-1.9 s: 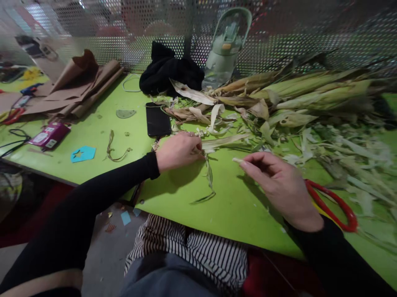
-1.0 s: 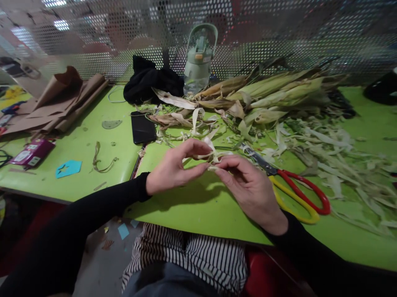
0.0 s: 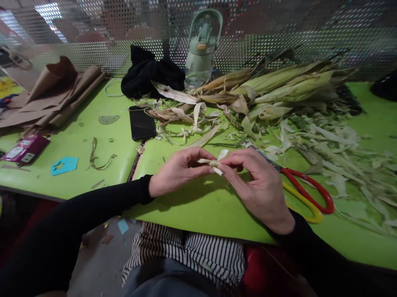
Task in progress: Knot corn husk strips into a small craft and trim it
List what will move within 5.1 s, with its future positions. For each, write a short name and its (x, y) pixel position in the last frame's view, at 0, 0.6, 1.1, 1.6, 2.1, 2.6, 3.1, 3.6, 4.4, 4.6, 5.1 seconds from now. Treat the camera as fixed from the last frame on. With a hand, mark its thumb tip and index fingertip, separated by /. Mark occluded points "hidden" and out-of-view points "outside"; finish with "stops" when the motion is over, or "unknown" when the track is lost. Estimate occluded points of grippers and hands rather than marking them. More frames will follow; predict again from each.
knotted corn husk craft: (215, 164) (219, 174) (223, 175) (220, 171) (218, 169) (216, 169) (215, 175) (215, 173) (215, 179) (215, 183) (212, 183)
left hand: (217, 169)/(215, 162) (214, 175)/(220, 169) (214, 179)/(219, 177) (216, 175)/(212, 171) (217, 171)/(209, 168) (220, 172)/(210, 170) (213, 176)/(210, 175) (227, 182)/(216, 166) (226, 172)/(212, 173) (228, 174)/(210, 177) (220, 175)/(208, 176)
right hand: (219, 165)/(219, 166) (215, 174)/(217, 177) (215, 173)/(215, 178) (218, 172)/(219, 167) (218, 170)/(219, 168) (215, 172)/(219, 167) (215, 171)/(216, 174) (215, 165)/(220, 175) (215, 169)/(220, 177) (214, 175)/(219, 181) (213, 174)/(215, 181)

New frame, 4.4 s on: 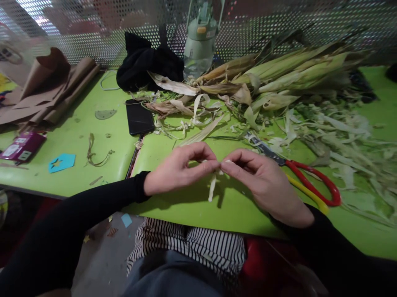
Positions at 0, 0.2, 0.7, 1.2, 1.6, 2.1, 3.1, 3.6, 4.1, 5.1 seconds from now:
knotted corn husk craft: (216, 173) (216, 178) (213, 178) (213, 174) (218, 171) (216, 175) (209, 159) (211, 168) (214, 171) (216, 175)
left hand: (228, 166)/(213, 167) (230, 168)/(211, 172) (221, 169)/(209, 171) (225, 170)/(213, 166) (227, 174)/(216, 166) (228, 170)/(212, 168) (213, 152)/(210, 154) (216, 165)/(213, 168) (222, 171)/(218, 171) (223, 165)/(213, 170)
right hand: (216, 162)/(221, 171) (215, 169)/(221, 175) (214, 168)/(216, 175) (218, 163)/(221, 169) (220, 161)/(223, 168) (219, 162)/(222, 169) (210, 165)/(212, 166) (210, 162)/(219, 163) (217, 162)/(224, 175) (217, 161)/(225, 175)

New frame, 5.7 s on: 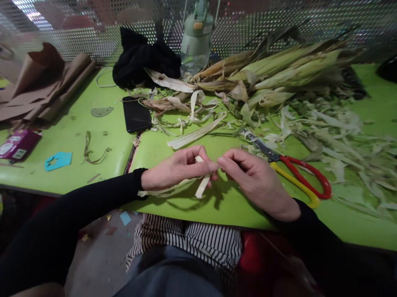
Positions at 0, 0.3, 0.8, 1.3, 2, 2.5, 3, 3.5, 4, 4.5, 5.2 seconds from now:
knotted corn husk craft: (208, 174) (205, 173) (205, 180) (201, 177) (211, 183) (209, 199) (204, 203) (202, 200) (206, 201) (202, 199) (205, 196)
left hand: (223, 163)/(207, 167) (215, 174)/(204, 167) (210, 182)/(214, 180) (210, 179)/(210, 176) (215, 183)/(214, 179) (216, 197)/(217, 194) (210, 206)/(213, 203) (208, 201)/(210, 200) (209, 204)/(215, 202) (209, 202)/(212, 199) (210, 200)/(211, 196)
right hand: (215, 158)/(223, 173) (214, 162)/(224, 177) (211, 180)/(214, 187) (212, 171)/(215, 182) (181, 119)/(185, 122) (169, 120)/(172, 123) (196, 122)/(198, 128) (196, 118)/(194, 112) (161, 107)/(166, 111) (161, 105)/(166, 111) (157, 105)/(159, 109)

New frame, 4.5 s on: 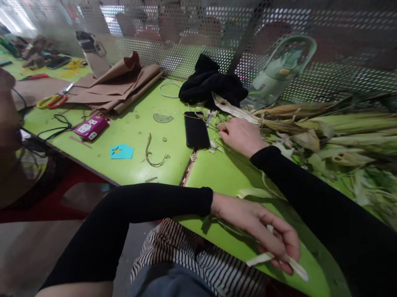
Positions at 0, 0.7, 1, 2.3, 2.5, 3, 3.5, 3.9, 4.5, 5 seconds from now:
knotted corn husk craft: (278, 256) (277, 252) (283, 231) (283, 201) (270, 192) (277, 210) (287, 200) (275, 196) (278, 187) (281, 195)
thin green husk strip: hidden hidden (255, 149) (292, 196) (282, 196) (280, 196) (300, 198) (292, 198) (291, 185) (287, 193)
dried brown corn husk: (230, 134) (239, 134) (243, 134) (249, 139) stops
left hand: (292, 266)/(293, 262) (284, 259)/(289, 256) (292, 231)/(295, 229) (299, 205)/(296, 198) (279, 185)/(278, 184) (292, 219)/(297, 187) (301, 196)/(290, 191) (290, 194)/(285, 192) (298, 191)/(292, 183) (291, 192)/(283, 191)
right hand: (220, 131)/(222, 137) (216, 129)/(215, 132) (260, 143)/(259, 146) (285, 193)/(283, 200) (282, 202)/(287, 216) (285, 196)/(285, 205) (346, 199)/(332, 215) (302, 205)/(303, 224) (297, 190)/(290, 197) (284, 200)/(287, 198)

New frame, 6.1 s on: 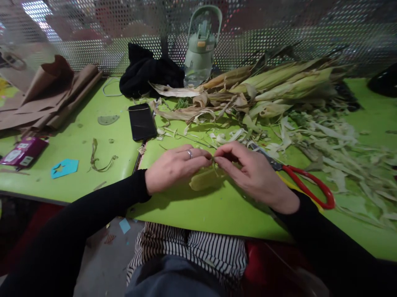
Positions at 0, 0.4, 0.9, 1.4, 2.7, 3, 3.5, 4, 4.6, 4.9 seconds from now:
knotted corn husk craft: (213, 163) (204, 174) (203, 176) (206, 180) (207, 174) (207, 176) (211, 171) (210, 176) (201, 171) (211, 171)
thin green husk strip: (213, 157) (209, 156) (204, 156) (204, 157) hidden hidden (212, 166) hidden hidden hidden
left hand: (202, 165)/(209, 169) (206, 171)/(206, 170) (209, 167)/(205, 166) (213, 182)/(206, 178) (204, 168)/(213, 164) (203, 168)/(208, 166) (202, 166)/(207, 168) (199, 170)/(208, 170) (202, 158)/(197, 160) (210, 166)/(204, 169)
right hand: (216, 158)/(215, 160) (209, 167)/(209, 169) (202, 167)/(207, 161) (208, 162)/(209, 165) (205, 169)/(204, 164) (203, 171)/(205, 173) (212, 167)/(206, 164) (206, 169)/(204, 169) (211, 179)/(216, 185) (223, 154)/(217, 165)

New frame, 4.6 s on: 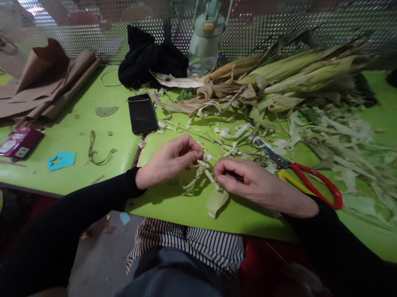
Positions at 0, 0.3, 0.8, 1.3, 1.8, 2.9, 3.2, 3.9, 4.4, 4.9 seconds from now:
knotted corn husk craft: (203, 167) (215, 167) (211, 171) (208, 173) (201, 174) (211, 171) (208, 177) (207, 173) (209, 174) (209, 177)
left hand: (205, 153)/(199, 155) (213, 161)/(207, 165) (210, 155)/(201, 162) (208, 156)/(202, 162) (219, 166)/(210, 165) (209, 163)/(204, 156) (208, 167)/(211, 164) (203, 166)/(214, 163) stops
right hand: (214, 176)/(219, 182) (229, 149)/(221, 161) (226, 148)/(228, 167) (224, 156)/(226, 173) (218, 154)/(218, 164) (207, 163)/(210, 167) (210, 164)/(209, 168) (215, 159)/(214, 166) (213, 162)/(213, 167) (211, 173)/(210, 173)

